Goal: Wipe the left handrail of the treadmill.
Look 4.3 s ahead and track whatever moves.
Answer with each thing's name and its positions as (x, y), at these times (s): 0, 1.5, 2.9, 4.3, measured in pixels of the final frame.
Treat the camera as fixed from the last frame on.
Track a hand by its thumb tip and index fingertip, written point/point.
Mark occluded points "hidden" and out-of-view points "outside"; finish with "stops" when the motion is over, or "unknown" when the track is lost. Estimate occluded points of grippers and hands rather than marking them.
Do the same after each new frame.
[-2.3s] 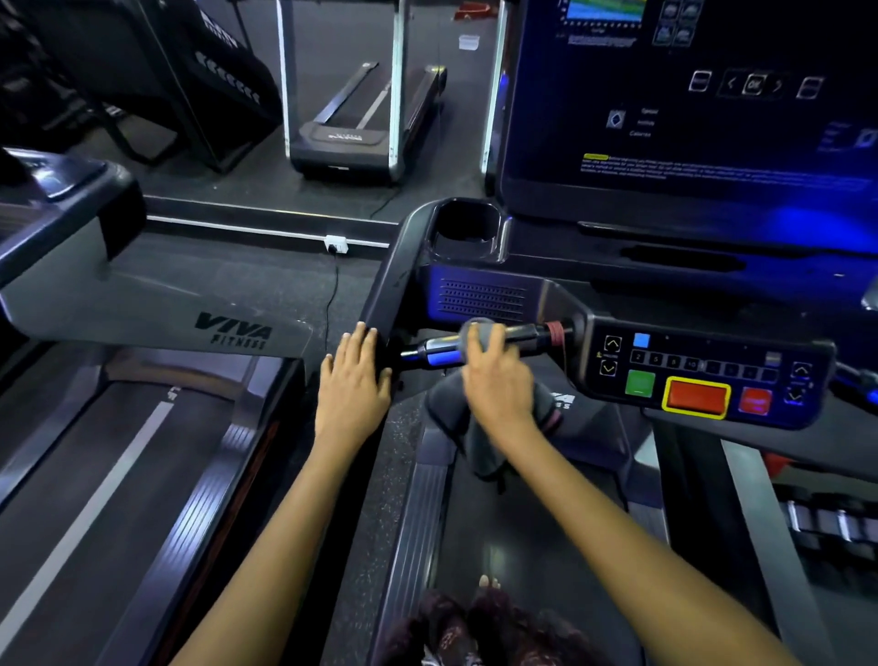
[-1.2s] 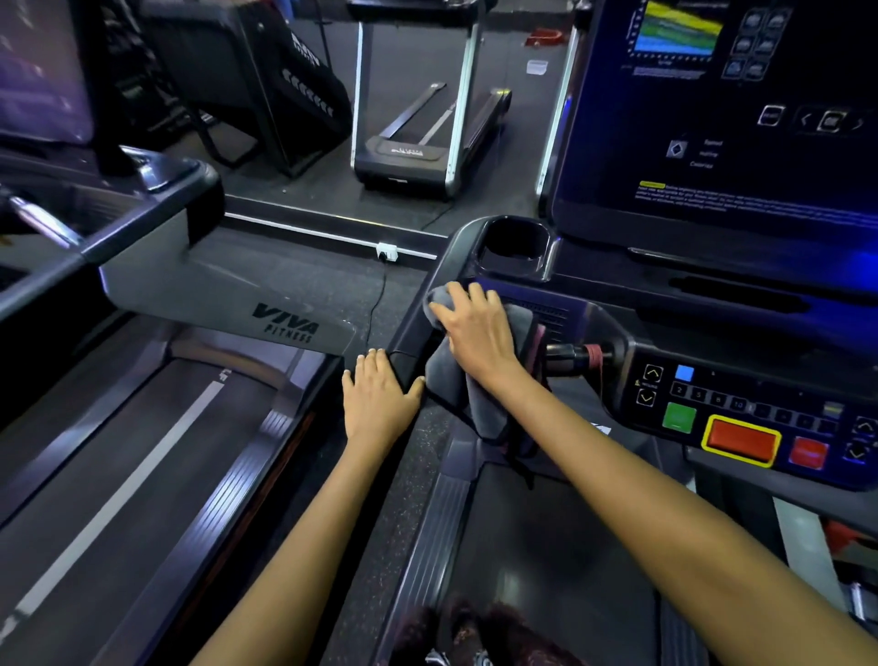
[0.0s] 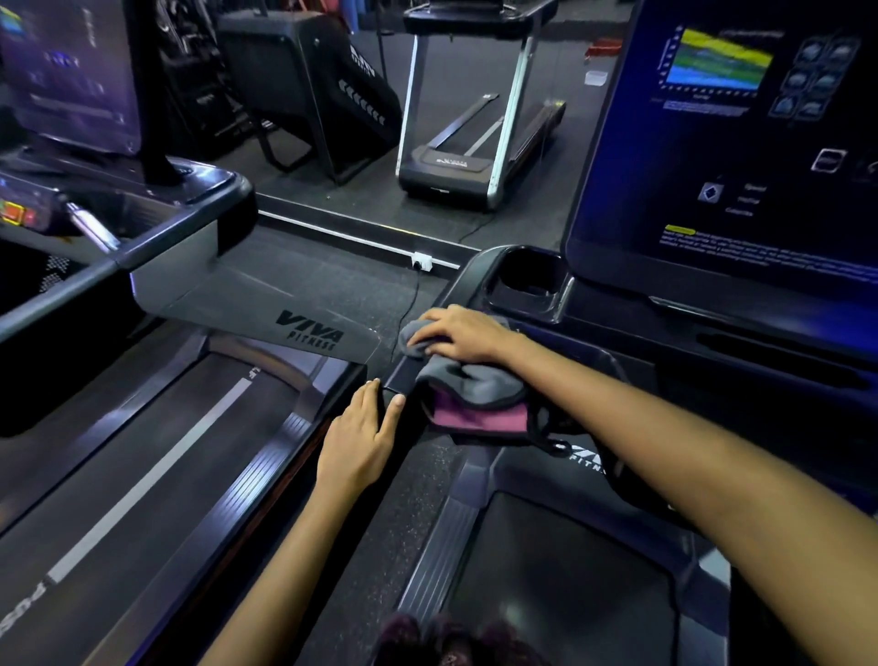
grey and pink cleaning cloth: (475, 386) (506, 348) (547, 380) (513, 334)
left hand: (401, 399)/(380, 382) (460, 297)/(443, 296) (447, 291)/(444, 305) (459, 295)/(443, 307)
right hand: (431, 345)/(417, 337) (469, 301)/(467, 286) (516, 333)/(521, 320) (502, 293)/(499, 281)

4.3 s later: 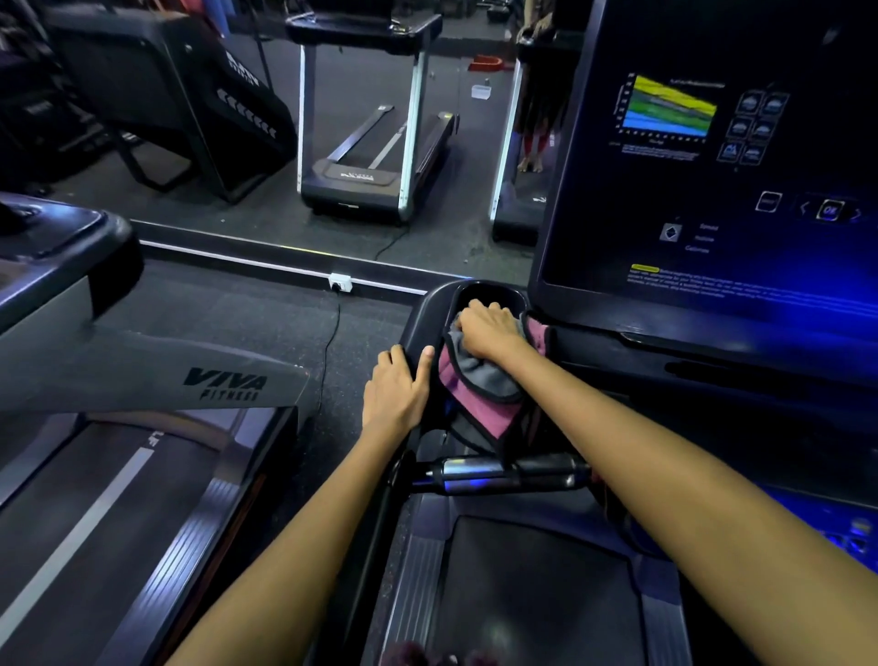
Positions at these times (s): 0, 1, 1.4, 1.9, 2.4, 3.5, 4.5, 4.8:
grey and pink cleaning cloth: (486, 380) (545, 364) (508, 398) (508, 371) (482, 381) (484, 337) (508, 359) (491, 335)
left hand: (428, 350)/(407, 361) (420, 350)/(404, 357) (431, 354)/(405, 360) (422, 306)/(406, 313) (435, 305)/(443, 295) (438, 300)/(441, 296) (424, 293)/(429, 296) (416, 289)/(412, 291)
right hand: (469, 339)/(462, 324) (491, 337)/(497, 334) (482, 347)/(475, 340) (464, 339)/(485, 321) (470, 320)/(479, 314) (482, 293)/(480, 295) (466, 315)/(463, 314) (445, 290)/(446, 293)

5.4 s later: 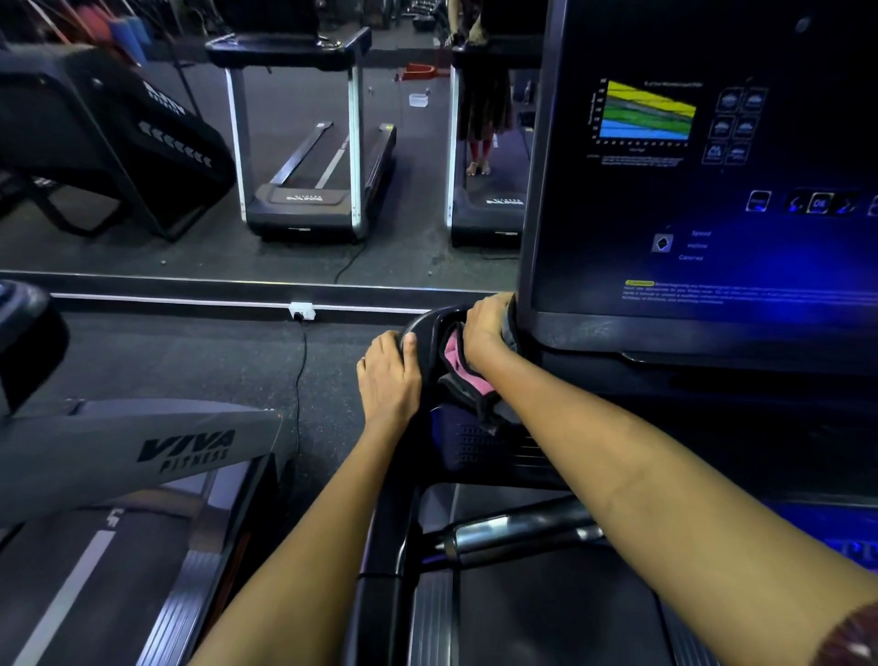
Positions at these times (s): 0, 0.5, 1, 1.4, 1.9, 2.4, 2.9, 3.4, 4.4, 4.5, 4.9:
grey and pink cleaning cloth: (473, 368) (466, 405) (490, 471) (502, 472) (503, 466) (544, 469) (553, 469) (506, 472) (552, 460) (560, 448) (554, 451)
left hand: (405, 335)/(404, 347) (403, 337)/(403, 356) (414, 365)/(409, 353) (413, 375)/(405, 347) (415, 375)/(406, 349) (414, 376)/(405, 352) (412, 377)/(403, 352) (427, 378)/(403, 356) (419, 382)/(411, 368) (419, 381)/(410, 366) (423, 375)/(413, 375)
right hand: (493, 340)/(498, 329) (464, 338)/(474, 338) (482, 388)/(490, 386) (475, 421)/(462, 384) (482, 429)/(456, 387) (516, 422)/(511, 401) (527, 425)/(513, 404) (494, 430)/(472, 387) (563, 410)/(541, 369) (578, 400)/(561, 355) (564, 408)/(572, 366)

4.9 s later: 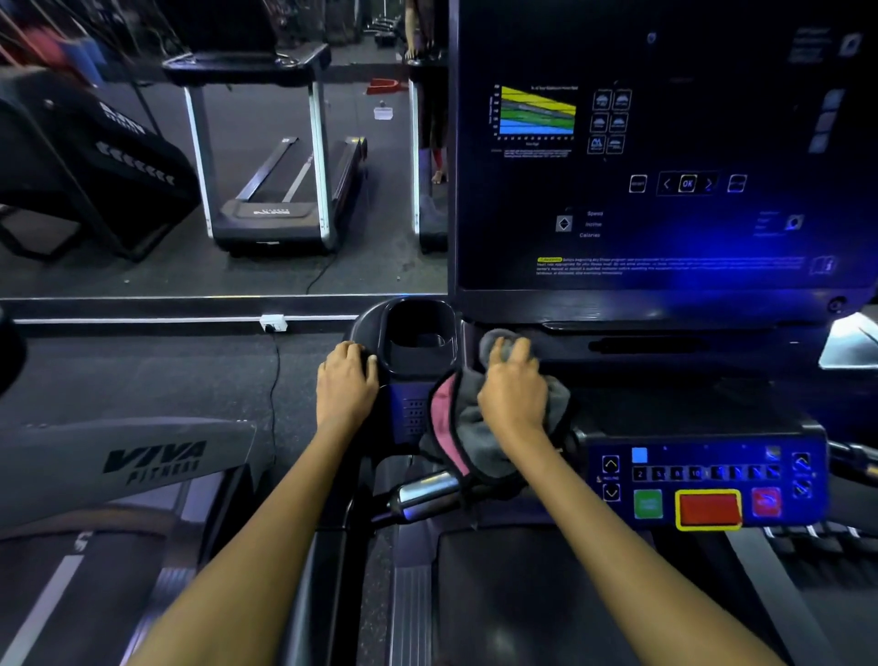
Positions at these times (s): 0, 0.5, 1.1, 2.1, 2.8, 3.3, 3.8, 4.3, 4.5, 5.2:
grey and pink cleaning cloth: (487, 415) (477, 425) (436, 404) (428, 406) (463, 404) (475, 418) (542, 391) (559, 349) (558, 349) (577, 350)
left hand: (369, 357)/(361, 359) (367, 358)/(361, 360) (362, 358)/(358, 356) (356, 358)/(358, 354) (353, 357)/(357, 357) (356, 363)/(358, 360) (356, 393)/(352, 368) (358, 394)/(353, 369) (368, 399)/(354, 370) (376, 411)/(353, 373)
right hand: (493, 376)/(500, 339) (482, 389)/(495, 363) (424, 351)/(443, 345) (415, 350)/(421, 346) (427, 358)/(419, 357) (469, 413)/(439, 392) (513, 376)/(523, 374) (523, 408)/(507, 413) (503, 407)/(498, 410) (516, 411)/(509, 412)

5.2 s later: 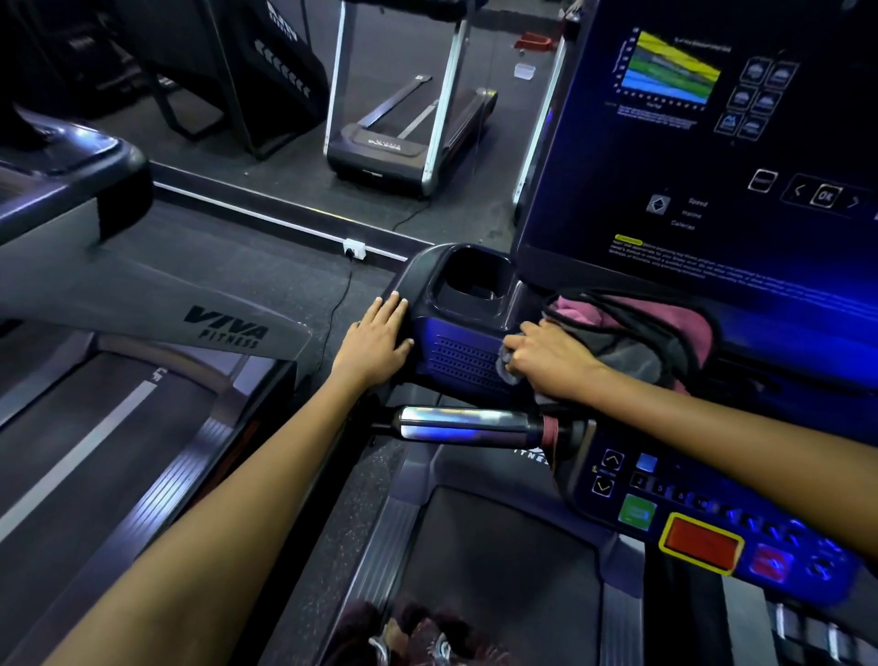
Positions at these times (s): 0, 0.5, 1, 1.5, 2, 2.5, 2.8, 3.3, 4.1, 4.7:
grey and pink cleaning cloth: (624, 343) (602, 343) (530, 340) (504, 356) (498, 360) (501, 370) (480, 372) (468, 372) (410, 487) (415, 468)
left hand: (408, 336)/(400, 296) (403, 345)/(394, 304) (392, 336)/(393, 316) (368, 365)/(377, 343) (354, 362)/(374, 353) (350, 371)/(373, 355) (348, 361)/(363, 342) (359, 469)/(348, 393) (292, 470)/(291, 412) (286, 460)/(313, 433)
right hand: (539, 382)/(532, 380) (519, 381)/(511, 381) (456, 355)/(444, 356) (434, 384)/(425, 382) (426, 378)/(418, 373) (420, 375)/(408, 368) (409, 354)/(395, 340) (383, 356)/(377, 346) (318, 499)/(319, 492) (387, 406)/(392, 395)

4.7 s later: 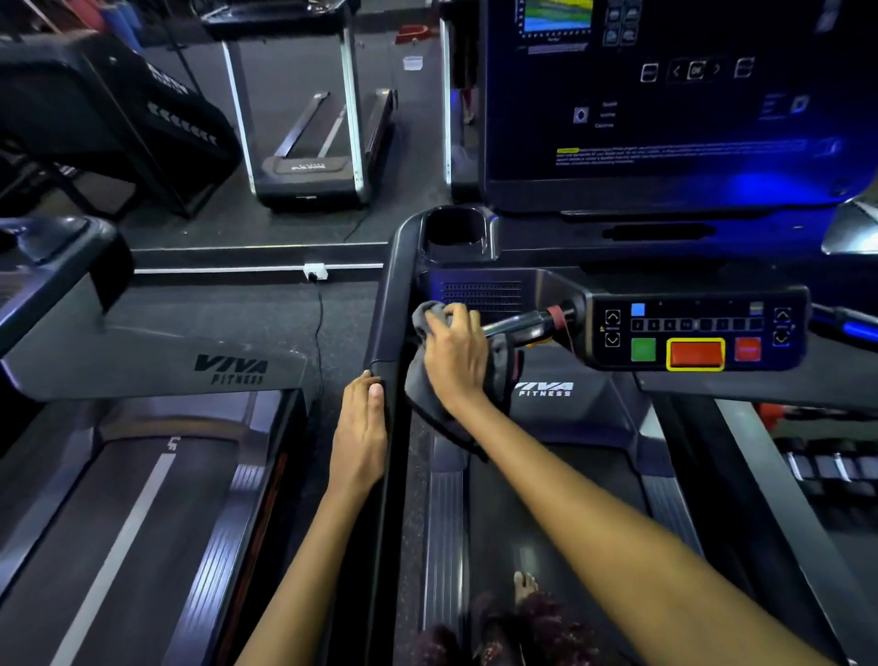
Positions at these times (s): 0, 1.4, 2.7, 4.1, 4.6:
grey and pink cleaning cloth: (466, 378) (549, 373) (577, 313) (490, 392) (452, 408)
left hand: (374, 385)/(379, 374) (430, 363)/(387, 331) (444, 348)/(417, 352) (441, 347)/(418, 355) (417, 341)/(416, 326)
right hand: (428, 339)/(429, 328) (524, 346)/(530, 301) (543, 268)/(545, 264) (536, 359)/(534, 346) (491, 367)/(476, 366)

